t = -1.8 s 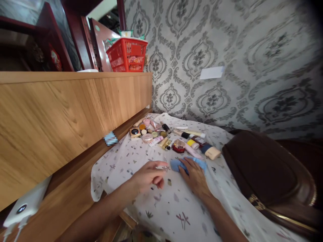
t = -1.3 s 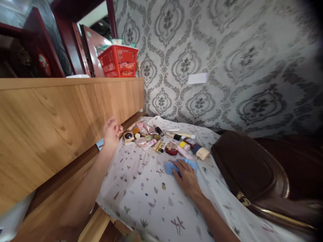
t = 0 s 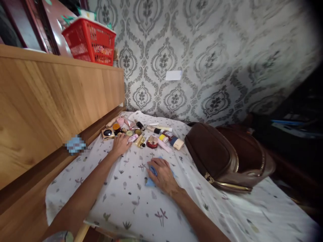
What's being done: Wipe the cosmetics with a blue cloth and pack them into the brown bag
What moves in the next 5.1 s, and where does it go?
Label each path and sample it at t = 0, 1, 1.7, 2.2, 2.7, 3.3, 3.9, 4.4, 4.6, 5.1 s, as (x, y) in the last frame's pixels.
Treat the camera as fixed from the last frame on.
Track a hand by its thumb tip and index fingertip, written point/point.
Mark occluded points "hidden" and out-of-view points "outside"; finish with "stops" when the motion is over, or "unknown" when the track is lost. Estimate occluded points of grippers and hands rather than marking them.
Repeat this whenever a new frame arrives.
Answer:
blue cloth: (152, 175) (153, 175) (153, 175) (152, 175) (153, 174) (152, 173) (153, 176) (156, 175) (161, 172) (161, 172)
red jar with gold lid: (152, 142) (152, 142) (152, 142) (152, 142) (152, 142) (152, 142) (152, 142) (155, 141) (154, 143) (150, 148)
left hand: (131, 142)/(129, 138) (130, 142)/(129, 139) (131, 143)/(128, 139) (130, 143)/(128, 140) (130, 144)/(128, 140) (131, 143)/(128, 141) (129, 145)/(127, 142) (158, 145)/(157, 135) (157, 147)/(157, 139) (154, 153)/(153, 143)
right hand: (148, 169)/(147, 164) (149, 167)/(146, 165) (148, 167)/(146, 165) (148, 167)/(146, 165) (149, 167)/(147, 165) (149, 167)/(146, 169) (149, 166)/(149, 172) (152, 163)/(149, 164) (164, 153)/(162, 149) (174, 147)/(176, 139)

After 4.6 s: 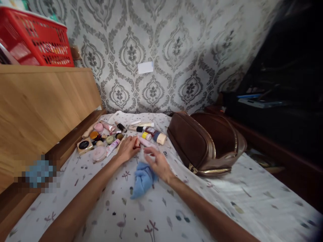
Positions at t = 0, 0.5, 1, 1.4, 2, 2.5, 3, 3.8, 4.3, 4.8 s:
blue cloth: (143, 179) (143, 179) (143, 179) (144, 175) (133, 160) (138, 155) (135, 160) stops
red jar with gold lid: (137, 145) (131, 152) (139, 154) (150, 156) (139, 171) (146, 159) (148, 156) (150, 157) (154, 158) (147, 167)
left hand: (139, 149)/(139, 140) (135, 157)/(133, 146) (140, 160)/(135, 146) (143, 179)/(143, 178) (137, 152)/(137, 153) (144, 164)/(143, 153) (145, 161)/(142, 166) (140, 158)/(138, 159) (141, 163)/(141, 159) (140, 159)/(139, 156)
right hand: (145, 155)/(142, 151) (157, 144)/(157, 135) (143, 155)/(140, 150) (151, 156)/(151, 150) (140, 179)/(138, 163) (145, 166)/(146, 152) (146, 164)/(153, 147) (153, 154)/(151, 153) (156, 151)/(150, 153) (142, 176)/(145, 158)

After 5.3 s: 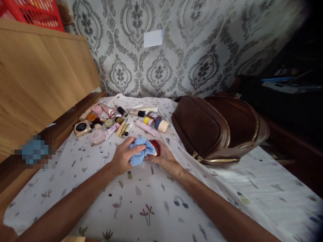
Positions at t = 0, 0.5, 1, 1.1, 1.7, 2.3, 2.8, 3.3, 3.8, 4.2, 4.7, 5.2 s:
blue cloth: (141, 151) (142, 152) (133, 142) (132, 141) (133, 143) (131, 146) (133, 147) (135, 146) (136, 148) (136, 150) (138, 152) (136, 144)
red jar with gold lid: (155, 148) (154, 149) (145, 152) (145, 152) (143, 153) (143, 151) (146, 147) (148, 142) (149, 140) (148, 140) (151, 140) (149, 148)
left hand: (143, 155)/(146, 148) (142, 156)/(147, 150) (134, 145)/(140, 144) (134, 143)/(138, 142) (135, 144)/(140, 145) (133, 147)/(137, 144) (135, 146)/(138, 141) (137, 146)/(139, 139) (141, 147)/(138, 147) (142, 149)/(139, 151) (143, 151)/(143, 152) (138, 143)/(139, 139)
right hand: (143, 156)/(147, 143) (144, 159)/(148, 140) (146, 158)/(142, 142) (144, 159)/(142, 142) (142, 161)/(143, 146) (143, 159)/(145, 144) (147, 150)/(147, 141) (153, 143)/(151, 137) (155, 141)/(151, 137) (150, 146)/(153, 135) (149, 148)/(154, 135) (145, 155)/(146, 139)

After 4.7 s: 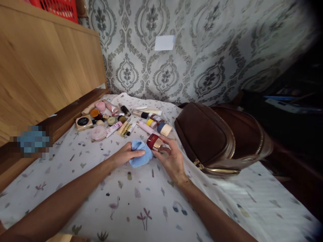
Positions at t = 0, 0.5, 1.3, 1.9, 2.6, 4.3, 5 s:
blue cloth: (141, 153) (138, 144) (142, 147) (140, 144) (144, 152) (158, 136) (223, 118)
red jar with gold lid: (154, 143) (152, 150) (153, 150) (149, 153) (153, 153) (193, 147) (312, 119)
left hand: (147, 152)/(145, 153) (141, 144)/(142, 140) (139, 151)/(150, 145) (139, 148)/(147, 141) (138, 157)/(152, 149) (166, 136)/(165, 130) (209, 118)/(222, 122)
right hand: (152, 150)/(158, 138) (147, 156)/(150, 141) (147, 159)/(150, 143) (148, 159)/(147, 144) (146, 159)/(151, 141) (196, 170)/(193, 139) outside/(310, 119)

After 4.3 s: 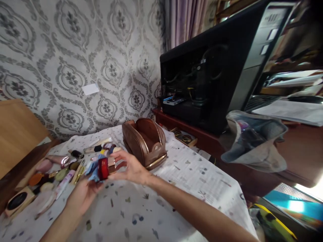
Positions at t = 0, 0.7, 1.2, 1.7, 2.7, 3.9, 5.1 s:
blue cloth: (93, 170) (133, 132) (126, 138) (126, 139) (128, 138) (98, 177) (98, 178)
red jar with gold lid: (106, 167) (148, 123) hidden hidden hidden hidden hidden
left hand: (99, 166)/(101, 160) (125, 136)/(135, 133) (124, 145)/(130, 135) (127, 142)/(131, 137) (126, 145)/(132, 132) (90, 186)/(100, 176) (96, 186)/(100, 181)
right hand: (107, 184)/(110, 159) (152, 121)/(152, 121) (132, 132)/(134, 129) (130, 136)/(133, 134) (126, 128)/(128, 127) (131, 134)/(125, 133) (100, 157)/(101, 155)

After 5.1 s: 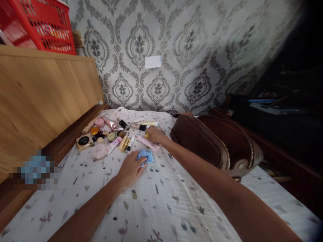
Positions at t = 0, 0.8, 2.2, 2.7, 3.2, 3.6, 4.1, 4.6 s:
blue cloth: (145, 157) (145, 156) (143, 162) (142, 165) (141, 164) (142, 168) stops
small bottle with yellow cap: (147, 135) (148, 135) (152, 164) stops
left hand: (143, 164)/(146, 160) (142, 163)/(145, 160) (151, 169)/(150, 156) (151, 167)/(149, 159) (150, 168)/(149, 154) (150, 165)/(148, 156) (150, 167)/(149, 154) (150, 167)/(149, 158)
right hand: (147, 136)/(146, 135) (151, 136)/(149, 132) (155, 166)/(151, 162) (152, 170)/(152, 160) (156, 166)/(155, 159) (153, 169)/(152, 156) (154, 167)/(152, 160) (152, 169)/(152, 162)

